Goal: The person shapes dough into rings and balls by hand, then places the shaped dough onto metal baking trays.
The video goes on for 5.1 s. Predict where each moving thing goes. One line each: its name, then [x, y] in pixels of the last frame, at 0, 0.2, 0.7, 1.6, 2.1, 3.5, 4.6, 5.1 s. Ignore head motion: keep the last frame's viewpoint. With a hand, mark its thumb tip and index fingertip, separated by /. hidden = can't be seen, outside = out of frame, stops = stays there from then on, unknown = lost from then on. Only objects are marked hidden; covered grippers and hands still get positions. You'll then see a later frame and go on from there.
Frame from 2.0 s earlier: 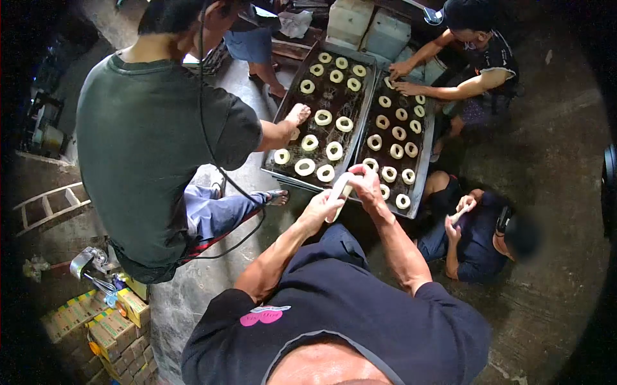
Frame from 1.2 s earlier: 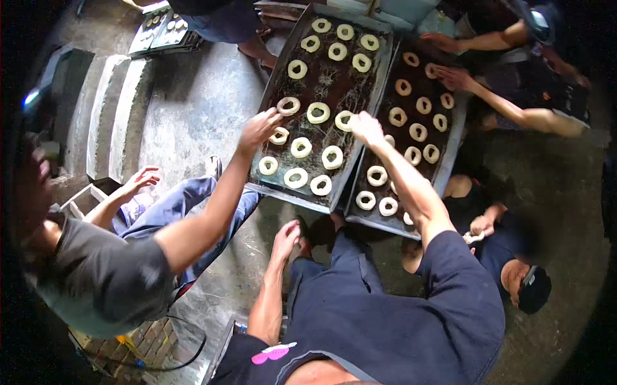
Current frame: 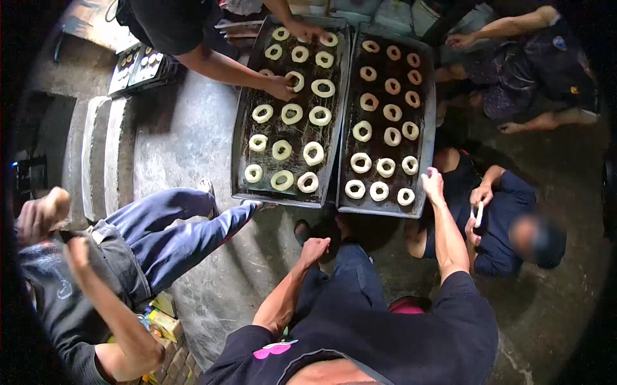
metal baking tray of dough rings: [388, 123] [386, 118] [385, 119] [382, 125] [390, 144] stops
dough piece: hidden hidden hidden [421, 188] [412, 191] [451, 277] [417, 203] [417, 203]
dough piece: hidden hidden hidden hidden [407, 173] [407, 173] [414, 182] [431, 252]
left hand: [328, 240]/[326, 249] [341, 224]/[338, 231] [349, 208]/[353, 211] [321, 204]/[325, 206] [370, 242]/[368, 248] [460, 281]/[459, 280] [398, 260]/[392, 255] [446, 257]/[442, 248]
right hand: [423, 174]/[430, 168] [434, 155]/[443, 151] [430, 153]/[434, 150] [416, 157]/[417, 157] [411, 196]/[415, 191] [463, 276]/[461, 276] [423, 182]/[425, 180] [449, 260]/[446, 252]

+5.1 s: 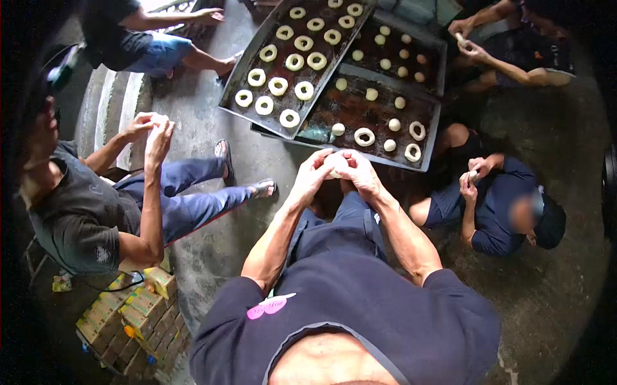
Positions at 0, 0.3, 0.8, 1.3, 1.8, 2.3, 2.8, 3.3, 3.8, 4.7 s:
dough piece: [335, 168] [333, 173] [329, 179] [365, 115] stops
dough piece: [371, 94] [371, 94] [371, 94] [371, 94] [369, 98] [335, 159] [327, 182] [330, 197] [376, 97] [372, 95]
dough piece: [338, 129] [338, 129] [338, 129] [338, 129] [338, 129] [338, 129] [338, 129] [338, 129] [338, 129] [314, 151]
left hand: [333, 163]/[332, 153] [328, 192]/[327, 168] [308, 175]/[310, 174] [285, 224]/[282, 220] [320, 191]/[316, 184] [329, 156]/[328, 146] [308, 200]/[312, 180] [309, 192]/[318, 196] [312, 182]/[312, 177] [304, 157]/[301, 153]
right hand: [338, 168]/[337, 158] [333, 171]/[337, 156] [335, 185]/[339, 189] [376, 101]/[368, 108] [369, 90]/[374, 93] [334, 160]/[338, 148] [330, 186]/[333, 180] [342, 204]/[345, 205] [376, 89]/[374, 99] [315, 146]/[318, 139]

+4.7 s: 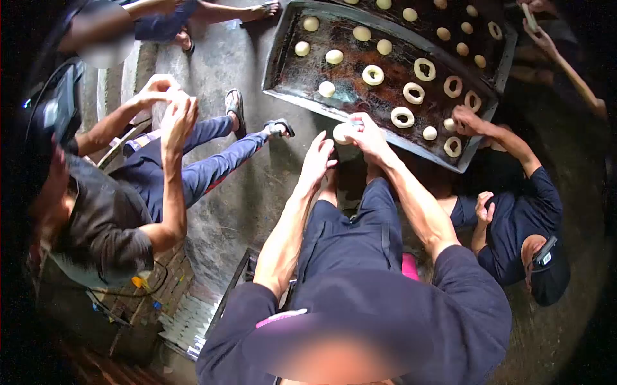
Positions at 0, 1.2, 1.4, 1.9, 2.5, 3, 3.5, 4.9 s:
dough piece: [343, 133] [343, 186] [359, 134] [366, 104] stops
dough ring: [373, 75] [373, 75] [373, 75] [373, 75] [356, 167] [376, 132] [377, 79] [376, 79]
dough piece: [384, 47] [384, 47] [384, 47] [384, 47] [384, 47] [384, 47] [384, 47] [313, 257]
left hand: [331, 146]/[327, 136] [322, 185]/[329, 179] [315, 157]/[309, 144] [293, 215]/[291, 211] [340, 160]/[346, 161] [358, 124]/[358, 128] [360, 75]/[351, 69] [295, 271]/[304, 263]
right hand: [346, 132]/[351, 121] [363, 195]/[365, 194] [355, 133]/[361, 134] [382, 82]/[389, 82] [367, 170]/[365, 160] [393, 123]/[390, 129] [393, 66]/[396, 66] [325, 258]/[324, 250]

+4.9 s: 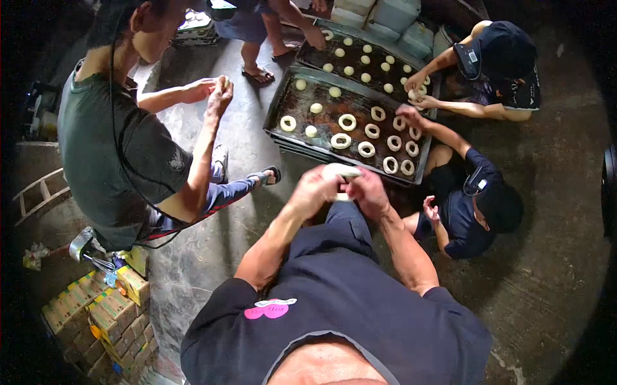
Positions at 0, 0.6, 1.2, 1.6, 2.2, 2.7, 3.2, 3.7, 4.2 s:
dough piece: [341, 180] [360, 99] [356, 102] stops
dough piece: [335, 91] [335, 91] [334, 91] [330, 146] [342, 184] [330, 166] [336, 100] [328, 92] [328, 92]
dough piece: [316, 108] [316, 108] [316, 108] [316, 108] [316, 108] [316, 108] [316, 108] [316, 108] [308, 143]
left hand: [335, 177]/[339, 177] [298, 202]/[295, 199] [320, 173]/[317, 171] [321, 155]/[319, 155] [337, 186]/[335, 167] [322, 151]/[329, 148] [305, 143]/[298, 141] [298, 220]/[295, 222] [299, 150]/[295, 151]
right hand: [350, 180]/[347, 177] [362, 93]/[364, 100] [339, 88]/[342, 86] [333, 139]/[333, 136] [340, 174]/[342, 162] [342, 169]/[340, 169] [334, 93]/[339, 99] [337, 83]/[338, 88] [311, 129]/[313, 127]

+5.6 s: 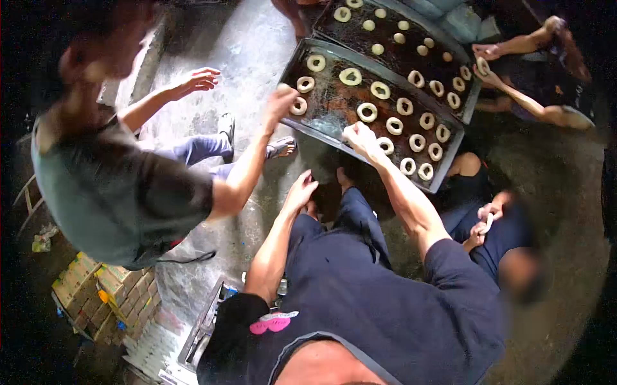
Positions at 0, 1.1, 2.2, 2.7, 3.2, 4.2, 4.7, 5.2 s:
dough piece: [350, 134] [337, 97] stops
dough piece: [378, 49] [378, 49] [335, 172] [345, 186] [367, 194] [364, 47] [377, 47] [377, 47]
dough piece: [399, 38] [399, 38] [399, 38] [399, 38] [399, 38] [399, 38] [368, 74] [381, 184]
left hand: [316, 184]/[310, 172] [313, 171]/[315, 173] [339, 174]/[342, 162] [334, 241]/[337, 206] [362, 215]/[370, 207] [303, 227]/[301, 226] [332, 153]/[328, 149] [390, 193]/[385, 167]
right hand: [347, 132]/[349, 132] [376, 61]/[378, 57] [348, 183]/[350, 162] [346, 226]/[352, 206] [377, 209]/[375, 206] [380, 32]/[381, 38] [372, 68]/[379, 62] [392, 193]/[394, 180]

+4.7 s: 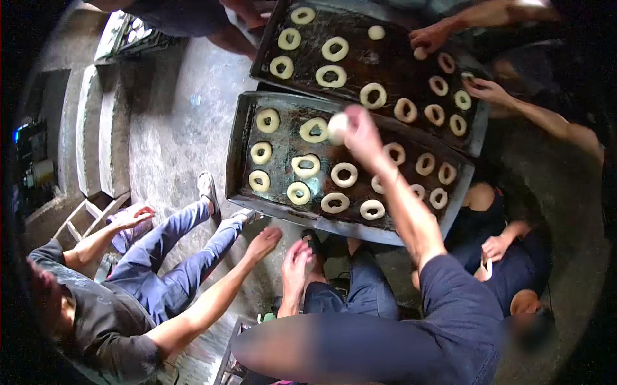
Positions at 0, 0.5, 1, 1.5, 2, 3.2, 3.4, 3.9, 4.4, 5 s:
dough piece: [338, 128] [365, 320] [444, 333] [478, 257] [438, 112] hidden hidden hidden hidden hidden
dough piece: hidden hidden hidden hidden [393, 140] [374, 166] [391, 208] [413, 261] [402, 248] [369, 159]
left hand: [304, 253]/[301, 243] [365, 331]/[358, 303] [433, 342]/[435, 329] [474, 263]/[470, 262] [398, 193]/[390, 187] [362, 200]/[356, 196] [387, 206]/[381, 195] [418, 268]/[420, 250] [395, 239]/[399, 235] [322, 273]/[317, 272]
right hand: [339, 128]/[348, 114] [367, 331]/[372, 313] [455, 333]/[452, 334] [488, 245]/[481, 247] [439, 108]/[437, 111] [372, 167]/[374, 161] [390, 208]/[388, 198] [422, 253]/[426, 241] [410, 247]/[410, 246] [376, 149]/[374, 153]

